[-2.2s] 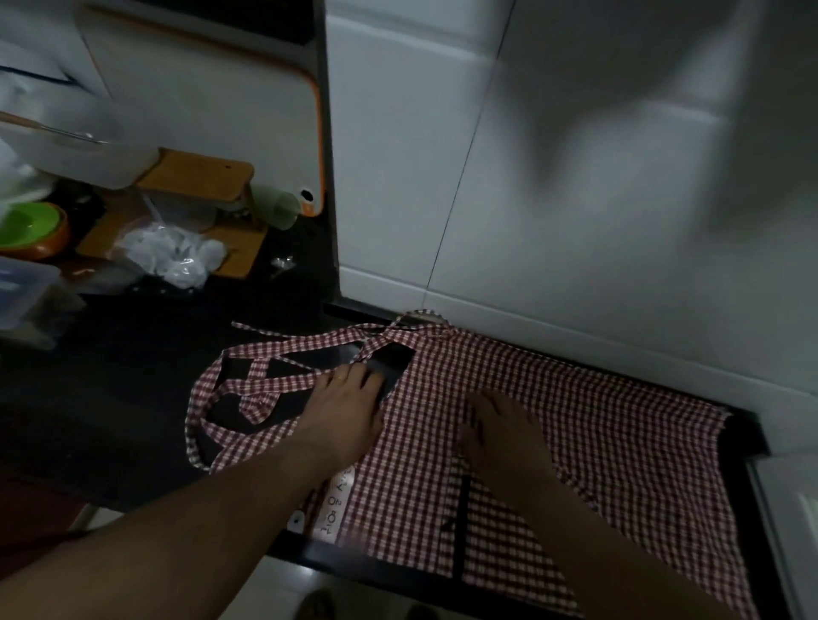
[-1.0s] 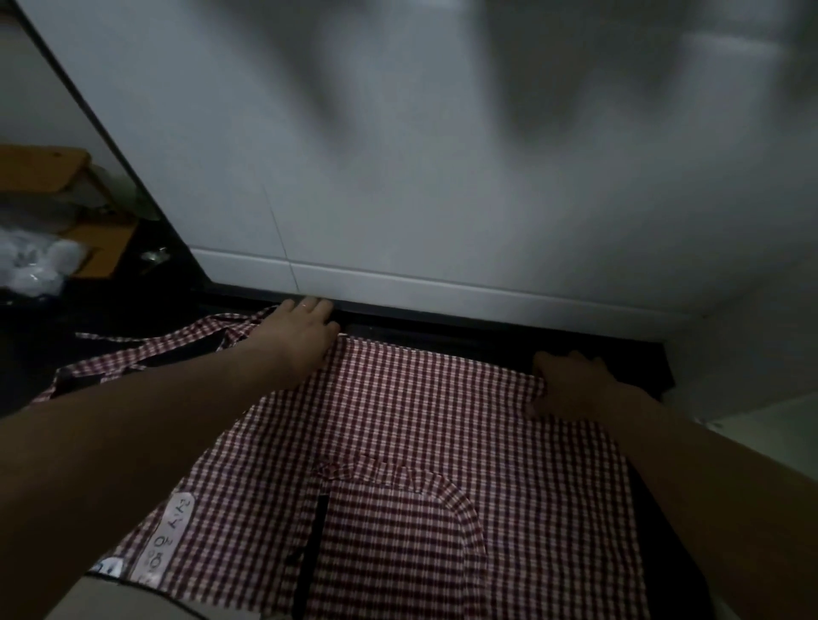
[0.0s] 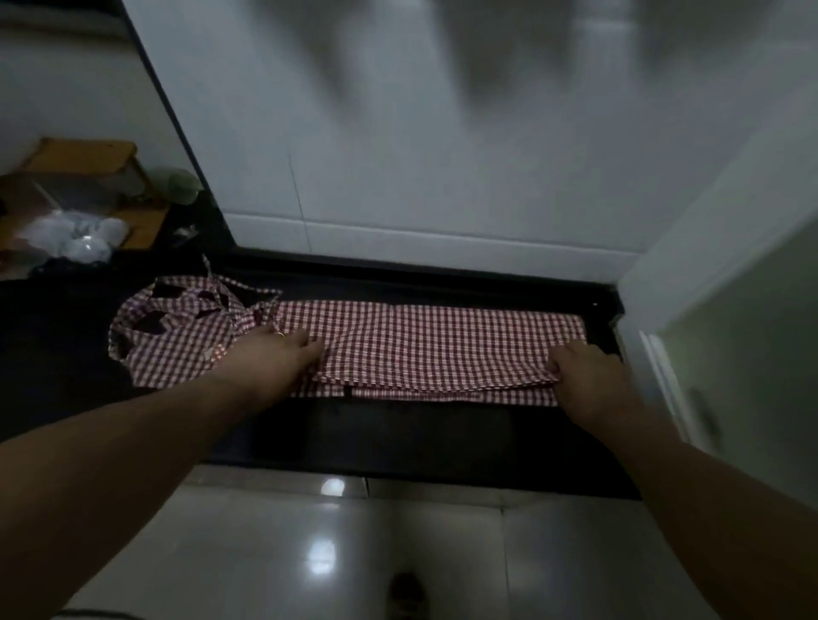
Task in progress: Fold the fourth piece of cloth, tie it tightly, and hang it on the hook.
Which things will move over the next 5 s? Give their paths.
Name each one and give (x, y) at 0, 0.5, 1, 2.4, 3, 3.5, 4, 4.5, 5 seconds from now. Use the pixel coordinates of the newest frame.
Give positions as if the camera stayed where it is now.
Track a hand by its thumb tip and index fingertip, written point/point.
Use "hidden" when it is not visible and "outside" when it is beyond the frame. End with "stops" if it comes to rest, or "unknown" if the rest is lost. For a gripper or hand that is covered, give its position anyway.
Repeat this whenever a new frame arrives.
red and white checkered apron: (371, 349) (369, 354) (367, 356) (329, 339) (340, 353) (372, 355) (358, 348) (394, 340) (373, 335)
left hand: (298, 368)/(318, 350) (316, 385)/(320, 357) (415, 375)/(410, 331) (113, 339)/(104, 349) (222, 376)/(204, 391) (150, 355)/(97, 349) (172, 325)/(176, 325) (314, 355)/(333, 331) (131, 276)/(171, 319)
right hand: (570, 397)/(566, 382) (577, 412)/(569, 398) (445, 361)/(455, 327) (253, 338)/(260, 339) (221, 433)/(233, 428) (298, 379)/(290, 363) (240, 375)/(245, 348) (305, 270)/(275, 317) (197, 318)/(177, 300)

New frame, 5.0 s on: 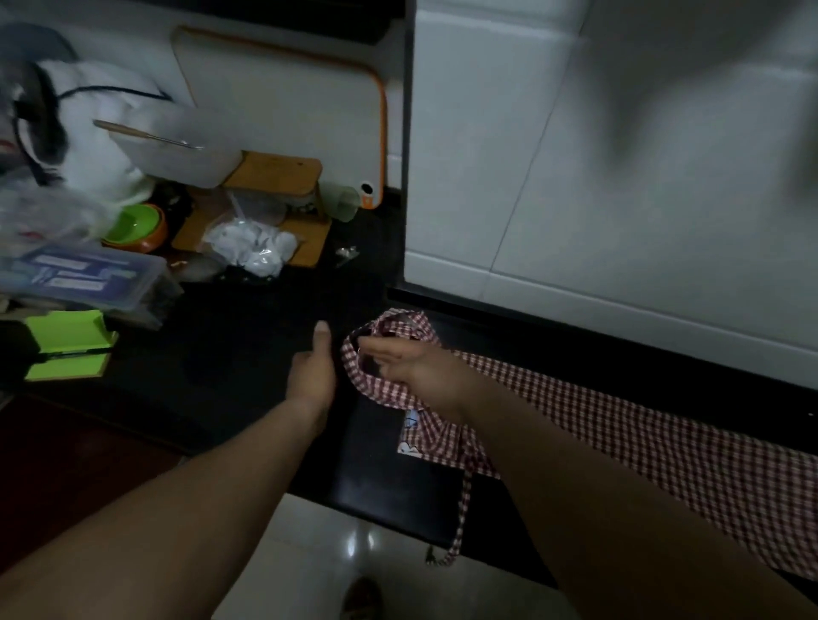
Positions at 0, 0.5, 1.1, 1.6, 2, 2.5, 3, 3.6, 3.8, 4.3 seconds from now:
red and white checkered apron: (601, 447) (581, 437) (566, 433) (568, 437) (567, 444) (627, 457) (641, 458) (620, 454) (615, 451) (651, 457)
left hand: (326, 316)/(340, 353) (342, 315)/(338, 321) (418, 390)/(434, 368) (392, 407)/(377, 400) (366, 381)/(329, 351) (504, 362)/(487, 352) (504, 414)/(505, 379) (473, 422)/(479, 376) (448, 390)/(424, 373) (546, 383)/(540, 385)
right hand: (388, 374)/(366, 348) (442, 363)/(450, 366) (441, 335)/(424, 361) (486, 390)/(503, 396) (467, 422)/(468, 383) (523, 393)/(508, 402) (528, 409)/(525, 415) (501, 424)/(509, 386) (497, 420)/(512, 380) (536, 423)/(525, 431)

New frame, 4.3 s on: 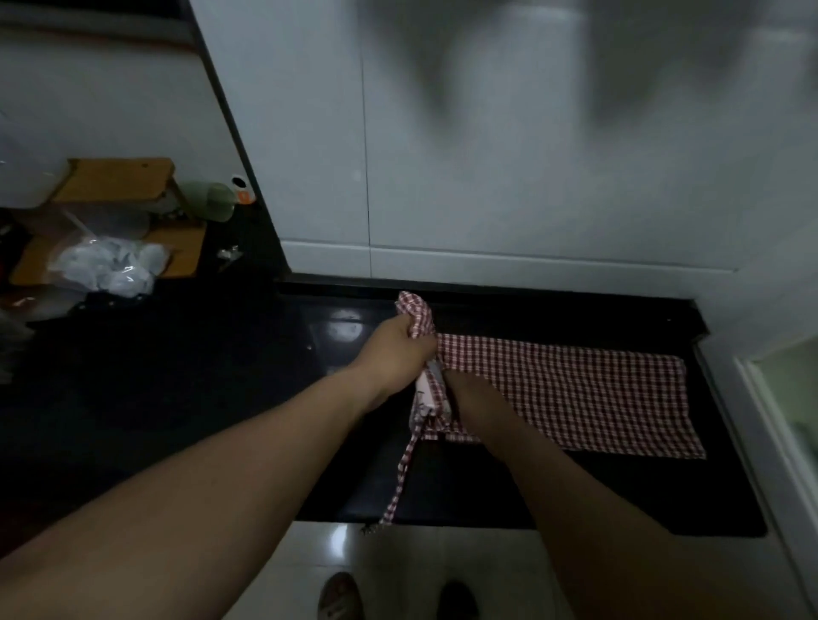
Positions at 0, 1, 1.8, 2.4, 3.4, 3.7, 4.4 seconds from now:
red and white checkered apron: (537, 390) (573, 390) (557, 402) (584, 415) (563, 401) (563, 401) (525, 406)
left hand: (434, 344)/(432, 348) (476, 398)/(480, 357) (467, 367)/(451, 349) (499, 356)/(497, 372) (505, 402)/(500, 357) (499, 399)/(491, 355) (452, 401)/(421, 351)
right hand: (440, 383)/(432, 393) (500, 364)/(511, 328) (490, 376)/(477, 391) (545, 400)/(528, 391) (519, 400)/(521, 369) (508, 393)/(507, 357) (471, 404)/(480, 398)

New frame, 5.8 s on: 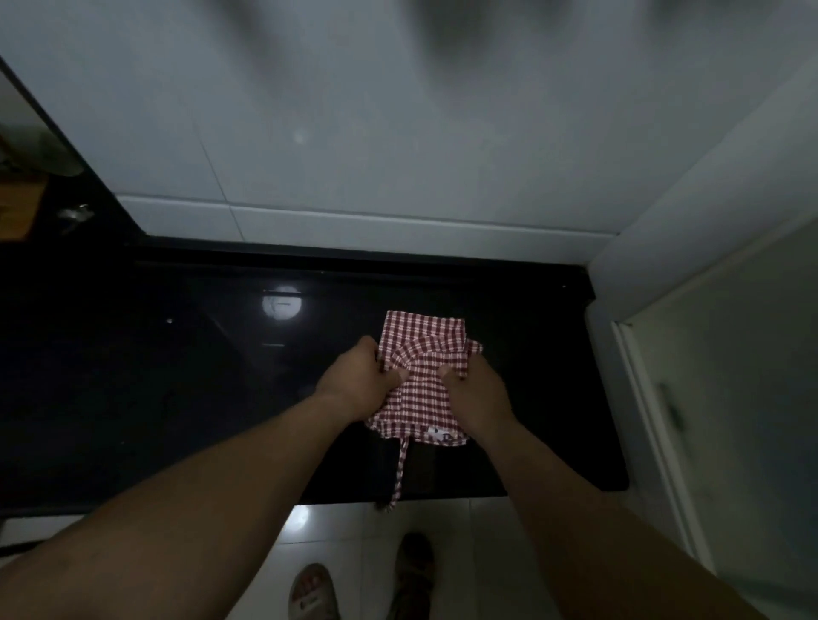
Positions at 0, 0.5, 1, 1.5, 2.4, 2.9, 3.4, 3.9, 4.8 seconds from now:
red and white checkered apron: (423, 378) (429, 384) (425, 390) (420, 395) (423, 408) (387, 292) (369, 375) (364, 370) (353, 389)
left hand: (407, 369)/(383, 362) (417, 378)/(423, 338) (415, 402)/(414, 354) (413, 428)/(419, 408) (418, 413)/(365, 377) (386, 311)/(385, 292) (390, 378)/(384, 365) (391, 397)/(389, 370) (363, 344)/(376, 341)
right hand: (446, 364)/(453, 356) (409, 377)/(412, 335) (414, 449)/(423, 474) (426, 474)/(419, 490) (410, 347)/(410, 350) (438, 292)/(434, 297) (437, 351)/(410, 341) (356, 350)/(353, 364) (360, 365)/(345, 369)

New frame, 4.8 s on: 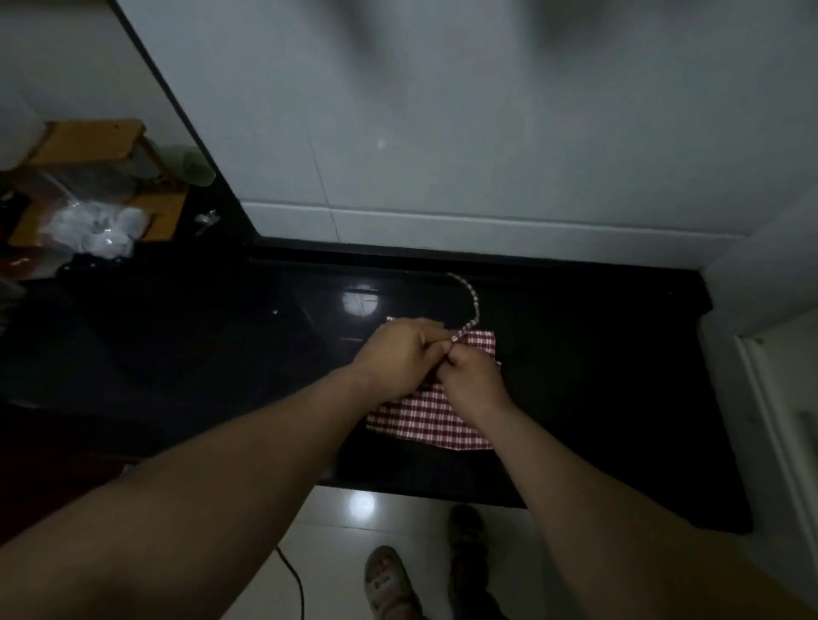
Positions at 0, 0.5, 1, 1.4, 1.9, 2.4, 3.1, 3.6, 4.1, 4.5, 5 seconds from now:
left hand: (448, 343)/(460, 341) (445, 335)/(464, 338) (411, 362)/(408, 370) (427, 367)/(413, 381) (421, 363)/(423, 359) (414, 361)/(412, 371) (405, 355)/(395, 361) (407, 352)/(396, 371) (423, 374)/(404, 384) (439, 374)/(407, 393) (427, 378)/(410, 390)
right hand: (442, 364)/(427, 367) (433, 363)/(421, 362) (420, 365)/(414, 361) (422, 362)/(420, 358) (423, 368)/(420, 362) (425, 366)/(418, 359) (432, 359)/(430, 364) (455, 370)/(457, 383) (478, 377)/(478, 392) (424, 352)/(423, 365) (435, 387)/(442, 385)

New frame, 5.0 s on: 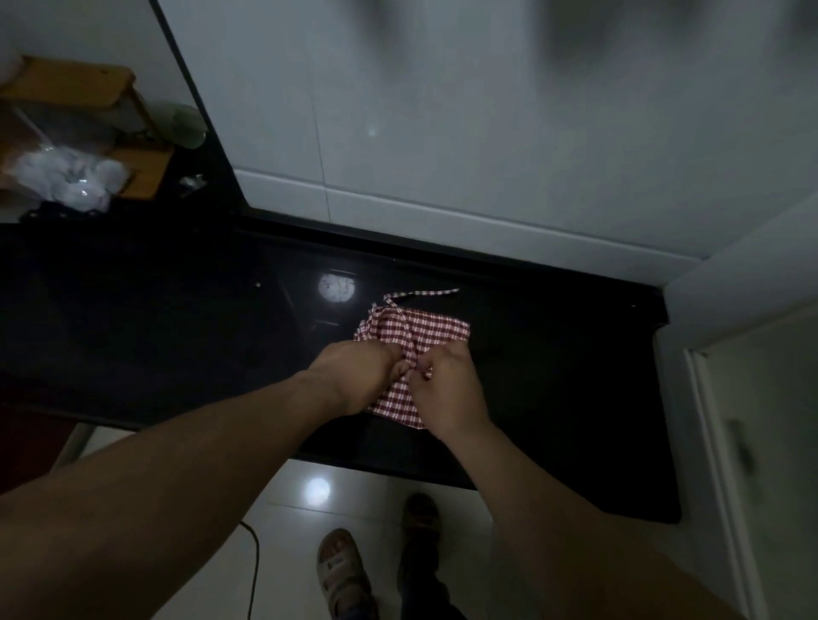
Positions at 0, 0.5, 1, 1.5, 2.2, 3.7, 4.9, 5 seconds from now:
red and white checkered apron: (409, 363) (407, 361) (410, 361) (411, 359) (410, 350) (423, 353) (435, 357) (436, 357)
left hand: (406, 362)/(388, 373) (392, 355)/(374, 361) (382, 344)/(378, 353) (400, 312)/(407, 305) (390, 355)/(387, 359) (398, 342)/(387, 349) (399, 347)/(390, 356) (407, 347)/(394, 353)
right hand: (412, 372)/(419, 371) (415, 366)/(420, 380) (393, 343)/(389, 353) (389, 355)/(381, 346) (393, 342)/(389, 339) (410, 340)/(407, 351) (418, 351)/(427, 359) (417, 336)/(430, 357)

